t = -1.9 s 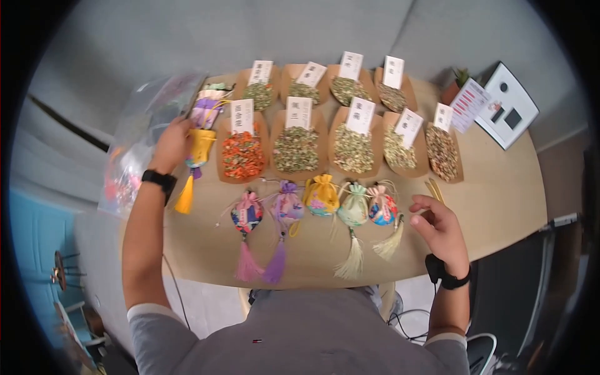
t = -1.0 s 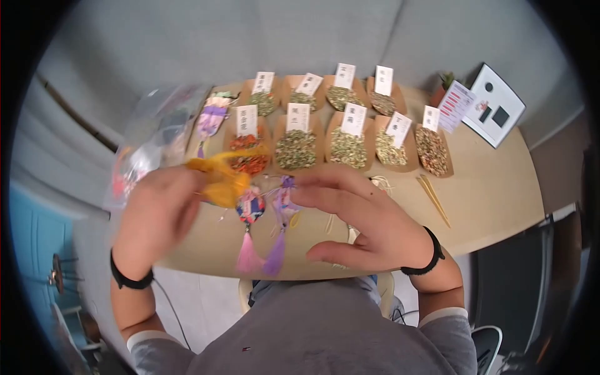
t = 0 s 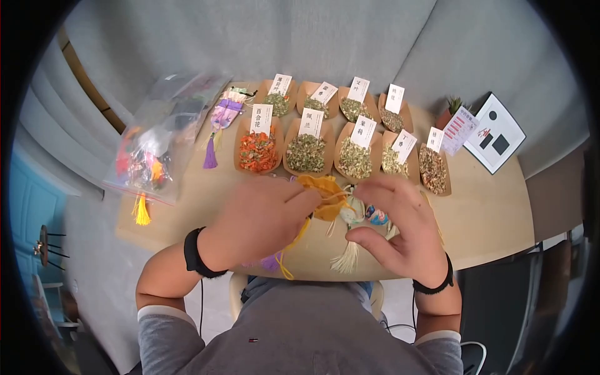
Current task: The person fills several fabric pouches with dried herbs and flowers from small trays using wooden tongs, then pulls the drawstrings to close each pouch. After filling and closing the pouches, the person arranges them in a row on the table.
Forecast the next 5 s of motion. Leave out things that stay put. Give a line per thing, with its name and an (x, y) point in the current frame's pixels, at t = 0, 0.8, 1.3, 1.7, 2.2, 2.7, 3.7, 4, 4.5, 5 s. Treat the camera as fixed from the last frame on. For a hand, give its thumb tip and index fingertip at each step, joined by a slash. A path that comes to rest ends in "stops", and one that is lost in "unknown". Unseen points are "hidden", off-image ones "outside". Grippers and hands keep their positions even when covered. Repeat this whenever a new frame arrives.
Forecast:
yellow drawstring pouch with orange tassel: (322, 195) (332, 177) (308, 173) (287, 101) (357, 66) (375, 97) (382, 101) stops
wooden tongs: (432, 210) (432, 210) (432, 210) (428, 213) (411, 122) (402, 130) (415, 121) (403, 124) (405, 123) (403, 107)
left hand: (296, 213)/(312, 201) (346, 218)/(323, 131) (330, 199)/(323, 138) (306, 141)/(308, 76) (359, 90)/(362, 55) (367, 111)/(373, 89) (376, 117)/(383, 95) stops
right hand: (343, 250)/(345, 216) (366, 216)/(353, 178) (411, 219)/(418, 186) (441, 231)/(441, 224) (423, 130)/(424, 130) (413, 133)/(415, 136) (420, 121)/(425, 125) (413, 126)/(416, 133) (414, 126)/(417, 129) (415, 109)/(417, 113)

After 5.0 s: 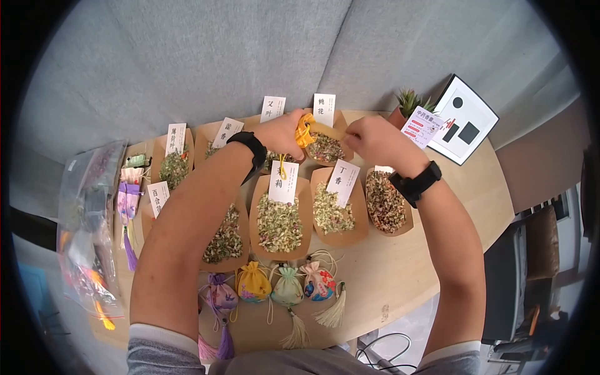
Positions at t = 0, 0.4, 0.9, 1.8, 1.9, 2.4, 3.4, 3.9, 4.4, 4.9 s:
wooden tongs: (333, 133) (348, 150) (336, 154) (349, 142) (343, 143) (334, 150) (348, 152) (337, 155) (333, 127) (345, 141)
right hand: (349, 138)/(354, 139) (363, 151)/(369, 154) (349, 158)/(355, 160) (357, 147)/(368, 150) (354, 149)/(362, 152) (346, 154)/(352, 155) (359, 155)/(368, 160) (349, 157)/(351, 159) (352, 133)/(359, 137) (355, 145)/(364, 150)

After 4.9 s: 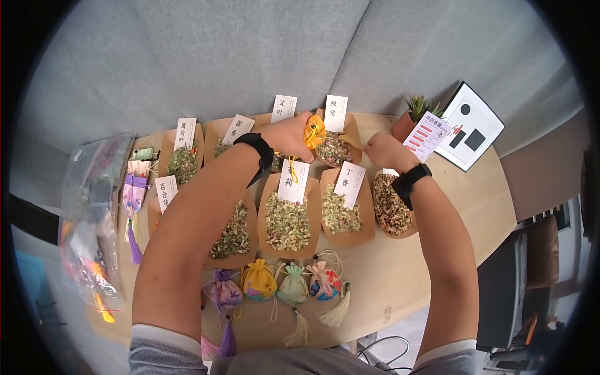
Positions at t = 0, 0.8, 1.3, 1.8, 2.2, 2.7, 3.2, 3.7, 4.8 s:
wooden tongs: (354, 142) (349, 143) (351, 130) (340, 148) (344, 144) (349, 128) (348, 154) (347, 150) (365, 149)
right hand: (364, 147)/(372, 152) (363, 148)/(365, 148) (364, 137)/(372, 141) (354, 153)/(355, 154) (359, 150)/(362, 151) (367, 138)/(373, 139) (362, 156)/(366, 161) (359, 155)/(361, 155) (377, 149)/(382, 151)

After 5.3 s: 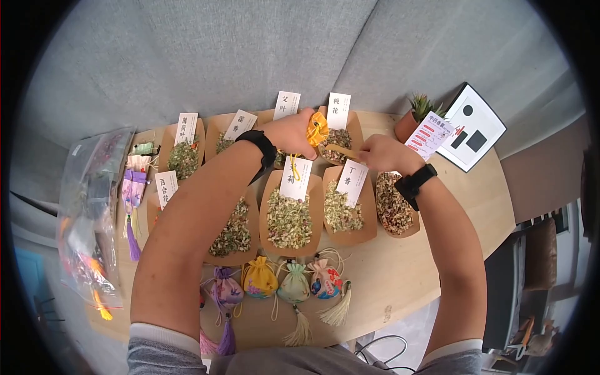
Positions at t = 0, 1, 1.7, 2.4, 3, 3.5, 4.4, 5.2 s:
wooden tongs: (347, 152) (351, 127) (348, 153) (360, 127) (355, 154) (351, 152) (358, 127) (343, 148)
right hand: (361, 156)/(365, 161) (369, 138)/(374, 140) (362, 158)/(361, 156) (377, 138)/(378, 134) (373, 158)/(372, 153) (364, 157)/(369, 159) (376, 139)/(376, 135) (356, 155)/(361, 156)

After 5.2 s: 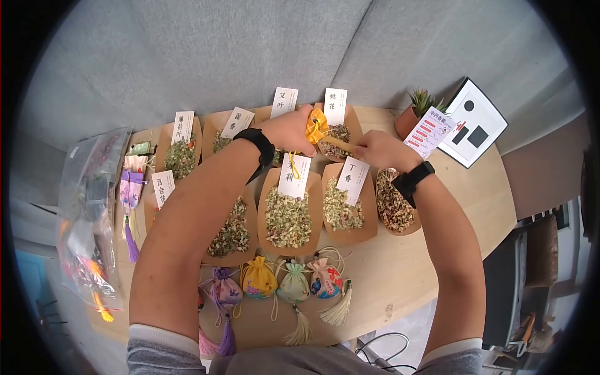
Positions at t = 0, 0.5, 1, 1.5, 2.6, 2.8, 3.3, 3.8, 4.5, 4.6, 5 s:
yellow drawstring pouch with orange tassel: (317, 126) (318, 125) (317, 126) (315, 125) (319, 126) (318, 126) (315, 124) (315, 124) (318, 121) (317, 118) (310, 90)
wooden tongs: (342, 144) (346, 143) (346, 126) (355, 150) (353, 121) (358, 123) (345, 147) (348, 153) (353, 118) (347, 117) (365, 84)
left hand: (311, 155)/(311, 114) (314, 155)/(313, 114) (314, 154)/(311, 112) (311, 156)/(308, 114) (314, 154)/(313, 114) (314, 153)/(313, 112) (312, 154)/(309, 114) (312, 154)/(310, 113) (315, 150)/(313, 112) (315, 145)/(312, 106) (339, 120)/(302, 75)
right hand: (356, 152)/(360, 152) (362, 152)/(362, 150) (366, 135)/(368, 134) (368, 156)/(375, 156) (372, 133)/(373, 129) (375, 135)/(380, 133) (360, 154)/(365, 155) (362, 161)/(362, 154) (373, 133)/(374, 127) (369, 128)/(369, 122) (372, 124)/(376, 113)

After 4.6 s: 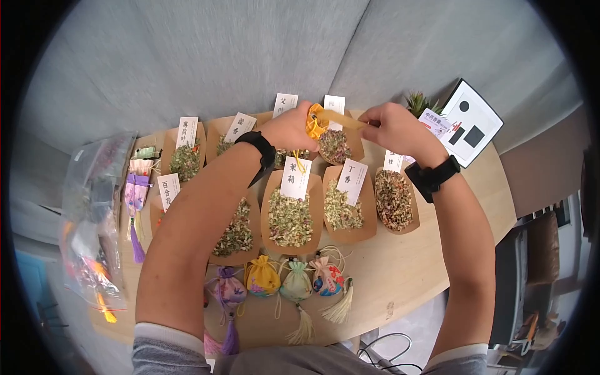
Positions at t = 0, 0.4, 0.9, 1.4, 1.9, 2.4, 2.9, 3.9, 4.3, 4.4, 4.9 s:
yellow drawstring pouch with orange tassel: (316, 122) (309, 95) (284, 295) (254, 369) outside (275, 368) (417, 332) (348, 283) (348, 283) (348, 283) hidden
wooden tongs: (345, 120) (360, 88) (342, 245) (338, 334) (376, 340) (331, 340) (461, 291) (399, 259) (365, 286) (365, 292) (307, 305)
pink and purple pouch with purple tassel: (136, 190) (136, 190) (136, 190) (136, 190) (136, 190) (136, 190) (136, 190) (136, 190) (141, 181) (143, 181) (120, 232)
left hand: (315, 148)/(312, 111) (337, 122)/(302, 81) (277, 311)/(258, 258) (200, 368)/(213, 366) (160, 366)/outside (200, 344)/(223, 368) outside/(266, 362) (162, 269)/(158, 260) (142, 196)/(132, 172) (143, 196)/(133, 175) (116, 243)/(108, 234)
right hand: (365, 130)/(365, 124) (366, 125)/(371, 115) (317, 289)/(323, 270) (293, 366)/(295, 354) (328, 372)/(350, 357) (293, 367)/(300, 329) (418, 313)/(428, 304) (378, 279)/(385, 264) (348, 306)/(355, 288) (347, 310)/(354, 292) (292, 329)/(293, 309)

